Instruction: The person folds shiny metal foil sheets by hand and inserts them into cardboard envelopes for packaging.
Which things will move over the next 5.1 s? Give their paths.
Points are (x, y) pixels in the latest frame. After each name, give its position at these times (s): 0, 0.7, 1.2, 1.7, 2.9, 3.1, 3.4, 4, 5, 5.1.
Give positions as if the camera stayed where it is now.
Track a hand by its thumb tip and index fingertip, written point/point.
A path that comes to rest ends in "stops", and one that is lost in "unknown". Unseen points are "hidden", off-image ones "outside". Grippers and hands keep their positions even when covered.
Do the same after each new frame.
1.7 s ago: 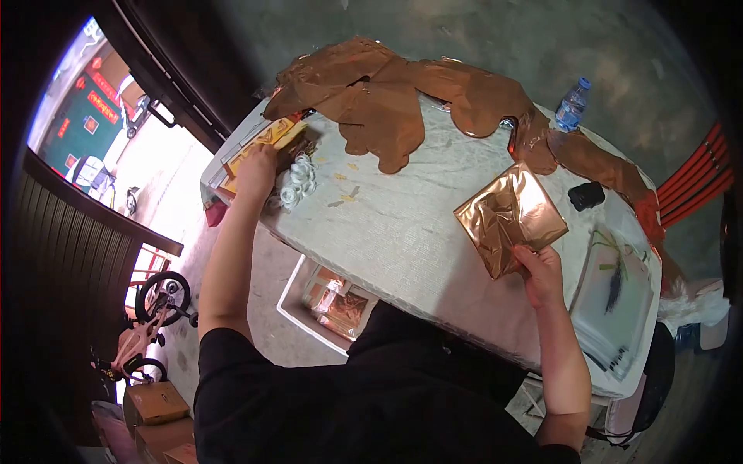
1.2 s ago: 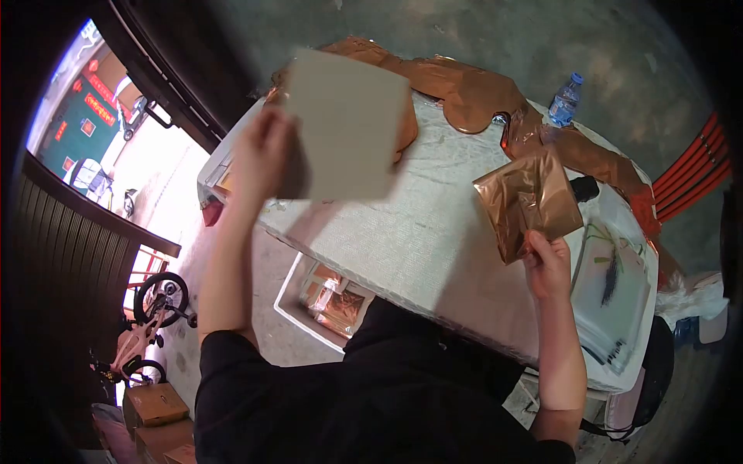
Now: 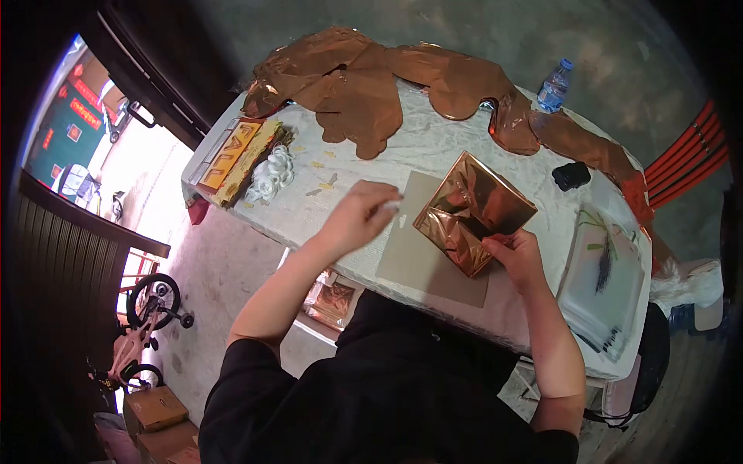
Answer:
folded copper foil sheet: (474, 212) (473, 213) (473, 213) (519, 190) (459, 241) stops
small white ribbon coil: (391, 205) (300, 170) (248, 153) (453, 240) hidden hidden hidden hidden hidden hidden
left hand: (389, 209)/(396, 195) (254, 161)/(252, 161) (250, 150)/(251, 159) (436, 246)/(447, 236) (447, 271)/(463, 234) (446, 272)/(465, 233) (445, 271)/(462, 233) (454, 228)/(471, 208) (450, 282)/(477, 241) (460, 292)/(482, 255)
right hand: (484, 243)/(483, 233) (483, 244)/(483, 233) (483, 243)/(483, 234) (525, 220)/(525, 215) (474, 254)/(479, 236) (474, 254)/(491, 214) (480, 254)/(496, 207) (469, 255)/(490, 217) (468, 255)/(485, 218) (470, 255)/(484, 218)

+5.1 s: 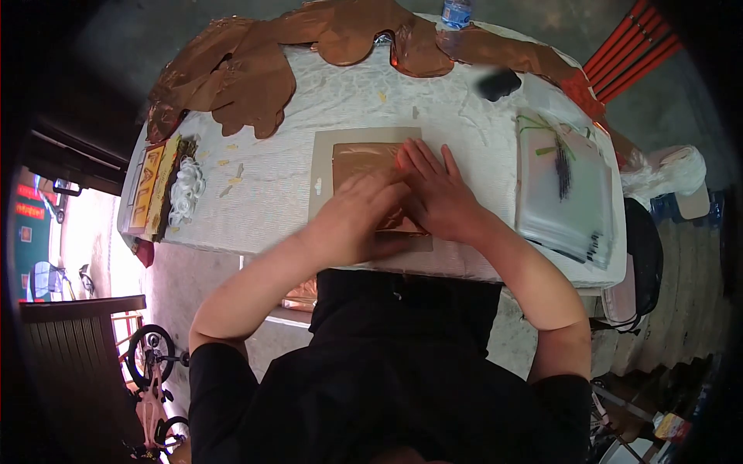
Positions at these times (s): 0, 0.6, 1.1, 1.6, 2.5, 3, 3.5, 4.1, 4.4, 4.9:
left hand: (399, 241)/(409, 194) (394, 240)/(404, 227) (408, 238)/(410, 226) (412, 234)/(416, 223) (367, 257)/(388, 235) (341, 245)/(347, 230) (386, 237)/(389, 215) (399, 234)/(405, 210) (385, 236)/(408, 216) (362, 244)/(374, 229)

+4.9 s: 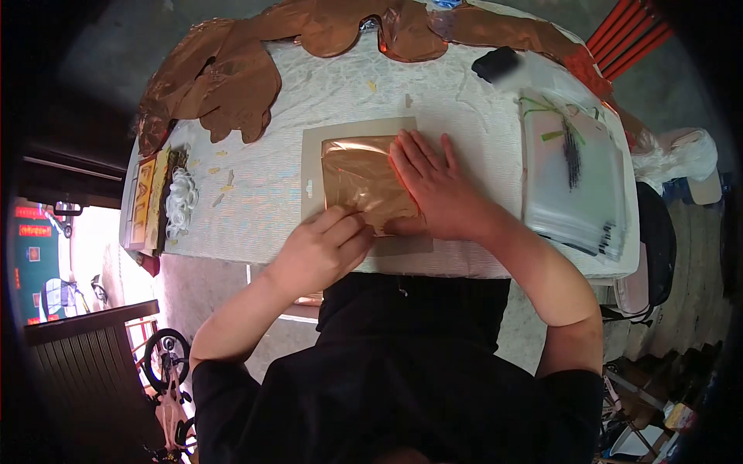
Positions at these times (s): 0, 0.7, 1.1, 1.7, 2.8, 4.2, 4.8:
folded copper foil sheet: (369, 186) (366, 185) (370, 183) (370, 186) (436, 180) (433, 166) (439, 177)
clear plastic bag: hidden hidden hidden hidden hidden (565, 182) (319, 168)
left hand: (358, 248)/(369, 231) (354, 225)/(348, 151) (332, 232)/(306, 148) (359, 239)/(359, 161) (410, 232)/(412, 147) (536, 185)/(529, 177) (253, 214)/(257, 203)

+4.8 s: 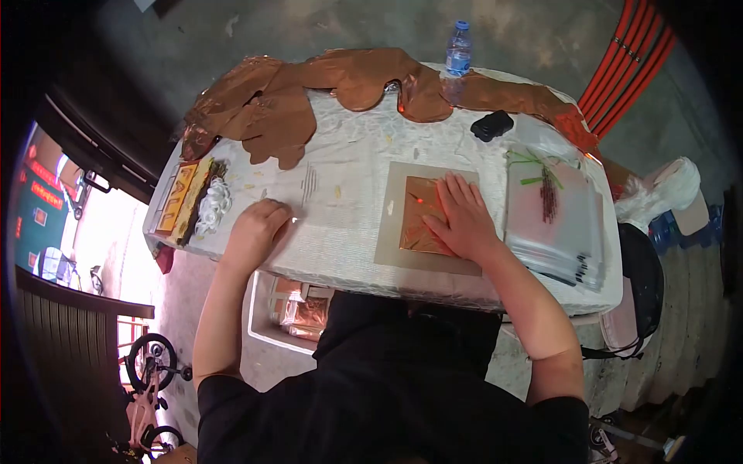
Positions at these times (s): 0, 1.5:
clear plastic bag: (339, 200) (322, 210)
left hand: (281, 222)/(287, 214) (387, 183)/(375, 195)

